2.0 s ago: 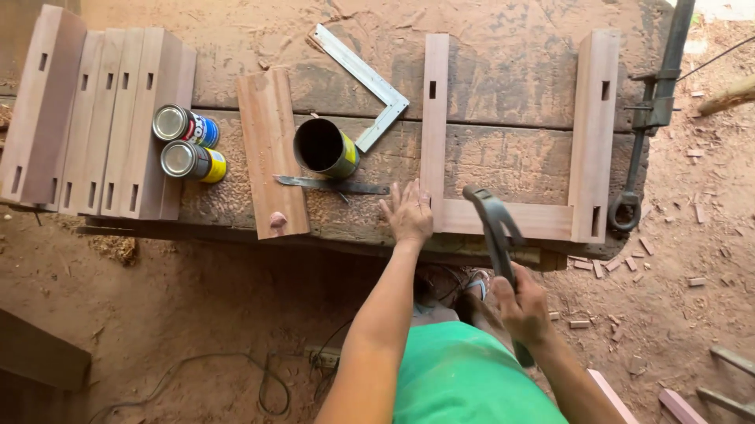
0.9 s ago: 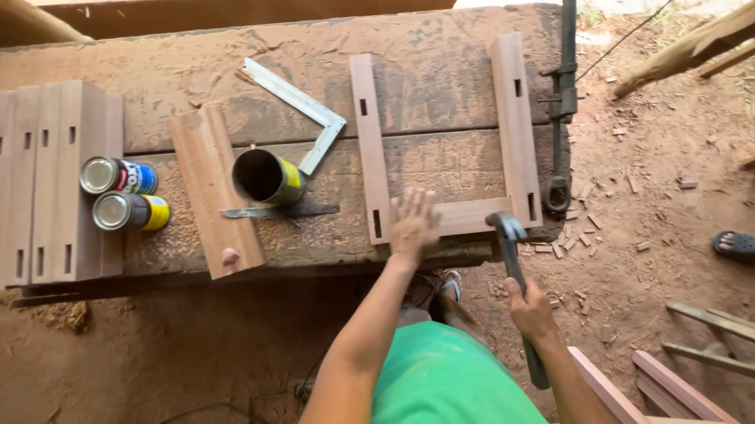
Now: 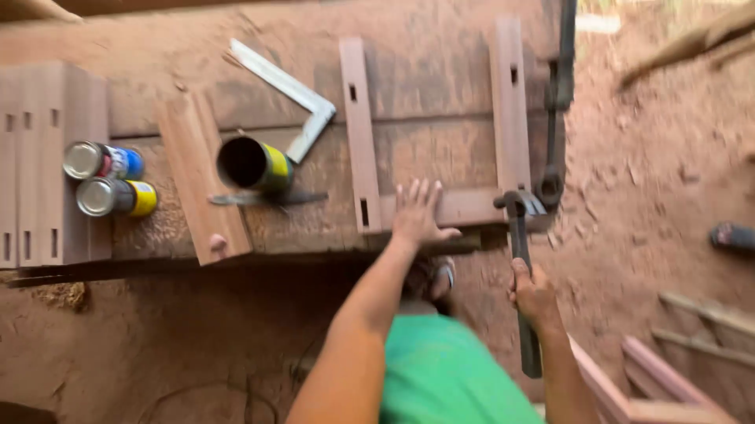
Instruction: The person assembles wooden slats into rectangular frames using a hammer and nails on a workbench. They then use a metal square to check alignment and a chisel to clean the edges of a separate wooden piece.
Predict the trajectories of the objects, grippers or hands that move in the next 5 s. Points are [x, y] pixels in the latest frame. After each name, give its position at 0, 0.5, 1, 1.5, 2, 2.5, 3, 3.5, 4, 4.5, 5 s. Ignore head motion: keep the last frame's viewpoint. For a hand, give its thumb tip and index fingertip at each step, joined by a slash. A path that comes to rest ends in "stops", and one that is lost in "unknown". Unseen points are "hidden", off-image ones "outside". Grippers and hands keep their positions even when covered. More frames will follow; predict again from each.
claw hammer with black handle: [521, 261] [537, 358] [542, 306] [524, 238] stops
U-shaped wooden frame: [454, 208] [455, 212] [465, 194] [474, 160] [449, 134] [464, 149] [464, 148] [468, 149] [450, 141] [445, 142] [448, 170]
left hand: [454, 232]/[438, 186] [462, 240]/[453, 194] [466, 221]/[446, 198] [478, 191]/[456, 169] [398, 160]/[358, 128] [344, 171]/[282, 164] [337, 172]/[294, 168] [334, 169]/[275, 170] [325, 164]/[282, 144] [333, 160]/[274, 132] [353, 174]/[295, 157]
right hand: [516, 266]/[511, 289] [528, 376]/[523, 383] [534, 325]/[541, 312] [558, 195]/[642, 145] [580, 144]/[621, 94] [592, 144]/[628, 96] [586, 161]/[618, 107] [587, 155]/[625, 104] [577, 151]/[617, 97] [559, 149]/[618, 97] [536, 190]/[583, 172]

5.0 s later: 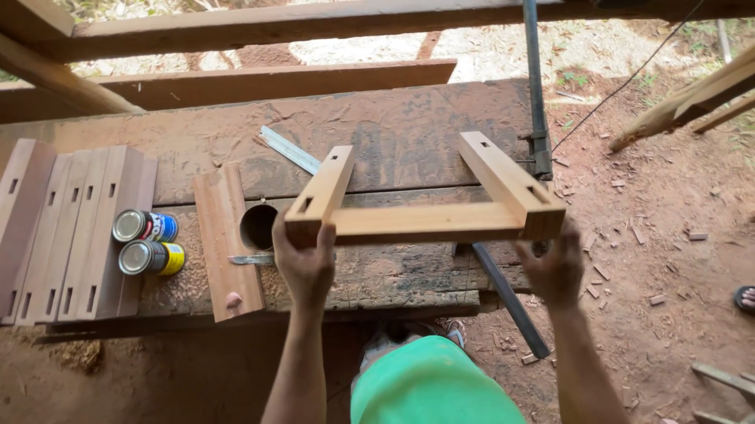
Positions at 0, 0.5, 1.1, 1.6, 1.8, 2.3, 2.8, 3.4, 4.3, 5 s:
claw hammer with black handle: [504, 291] [511, 332] [493, 329] [488, 321] [507, 319] [502, 325] [454, 325] [399, 320] [388, 302] [509, 381]
U-shaped wooden frame: [425, 223] [415, 281] stops
left hand: [341, 224]/[293, 210] [351, 298]/[308, 285] [367, 267]/[336, 247] [365, 267]/[336, 248] [363, 267]/[334, 249] [363, 264]/[335, 247] [347, 276]/[339, 262] [346, 280]/[341, 269] [344, 282]/[338, 272] [405, 303]/[406, 256]
right hand: [507, 243]/[545, 225] [531, 380]/[538, 364] [484, 350]/[488, 351] [481, 330]/[483, 335] [493, 336]/[490, 349] [485, 341]/[485, 352] [450, 341]/[459, 340] [399, 335]/[413, 335] [389, 318]/[404, 325] [501, 405]/[505, 415]

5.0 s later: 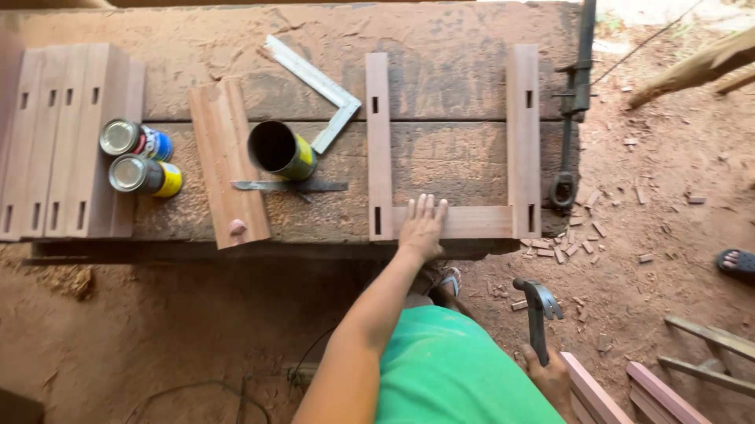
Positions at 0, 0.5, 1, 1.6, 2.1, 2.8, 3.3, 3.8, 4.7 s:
claw hammer with black handle: [537, 330] [537, 280] [495, 214] [514, 229] stops
U-shaped wooden frame: [454, 221] [498, 183] [518, 133] [520, 97] [521, 107] [506, 122] [520, 133] [532, 158] [459, 233]
left hand: [437, 248]/[443, 200] [469, 192]/[471, 186] [495, 146]/[501, 121] [474, 122]/[471, 102] [412, 119]/[366, 86] [394, 132]/[355, 101] [408, 140]/[378, 102] [428, 165]/[408, 144] [380, 209]/[376, 210]
right hand: [526, 351]/[528, 361] [539, 301]/[549, 295] [506, 233]/[518, 213] [526, 90]/[573, 63] [587, 93]/[668, 64] [607, 130]/[678, 76] [618, 114]/[677, 92] [685, 130]/[662, 117] [558, 226]/[561, 229]

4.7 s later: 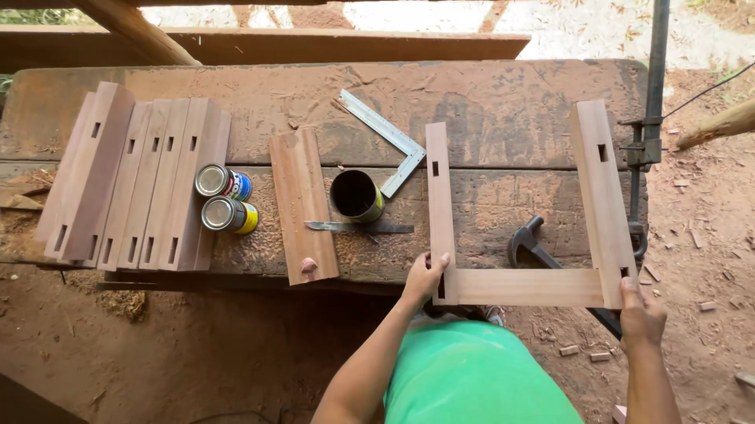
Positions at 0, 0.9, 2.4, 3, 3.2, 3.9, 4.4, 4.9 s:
U-shaped wooden frame: [527, 287] [583, 188] [490, 284] [494, 276] [489, 267] [489, 267] [489, 267] [490, 277]
metal try square: [394, 134] [394, 134] [394, 134] [394, 134] [394, 126] [412, 69] [546, 230] [461, 194]
left hand: [444, 259]/[434, 258] [567, 246]/[551, 174] [438, 273]/[418, 254] [416, 192]/[416, 184] [407, 171]/[394, 164] [395, 109]/[386, 116] [492, 308]/[507, 276] [431, 275]/[408, 252]
right hand: [629, 283]/[629, 285] [570, 219]/[602, 207] [549, 257]/[576, 233] [554, 259]/[582, 239] [562, 281]/[581, 271] [554, 323]/[559, 314] [511, 276]/[531, 238] [466, 246]/[465, 236]

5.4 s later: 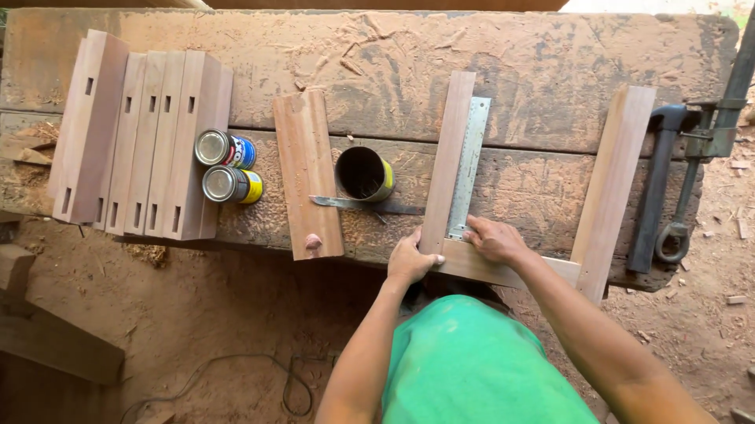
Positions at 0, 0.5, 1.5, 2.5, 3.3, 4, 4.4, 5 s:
U-shaped wooden frame: [507, 269] [501, 268] [507, 272] [500, 269] [505, 273] [497, 262] [509, 261] [505, 249]
metal try square: [466, 179] [465, 179] [467, 181] [469, 177] [471, 180] [493, 145] [409, 102] [369, 86]
left hand: [444, 262]/[424, 228] [442, 263]/[422, 224] [439, 262]/[420, 224] [438, 260]/[418, 223] [442, 261]/[422, 224] [434, 255]/[411, 226] [394, 265]/[395, 263] [362, 281]/[358, 276]
right hand: [469, 238]/[465, 222] [465, 237]/[464, 221] [466, 236]/[465, 222] [467, 236]/[466, 224] [468, 238]/[468, 224] [478, 200]/[481, 185] [434, 140]/[422, 133] [468, 257]/[494, 209]

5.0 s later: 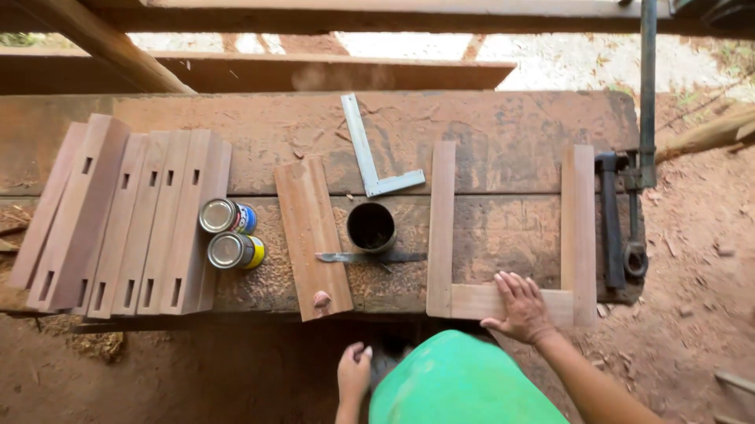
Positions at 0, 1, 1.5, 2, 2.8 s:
U-shaped wooden frame: [510, 303] outside outside outside outside
left hand: [367, 352]/[361, 348] [479, 372]/[492, 378] outside outside outside
right hand: [477, 314]/[494, 265] outside/[586, 403] outside outside outside

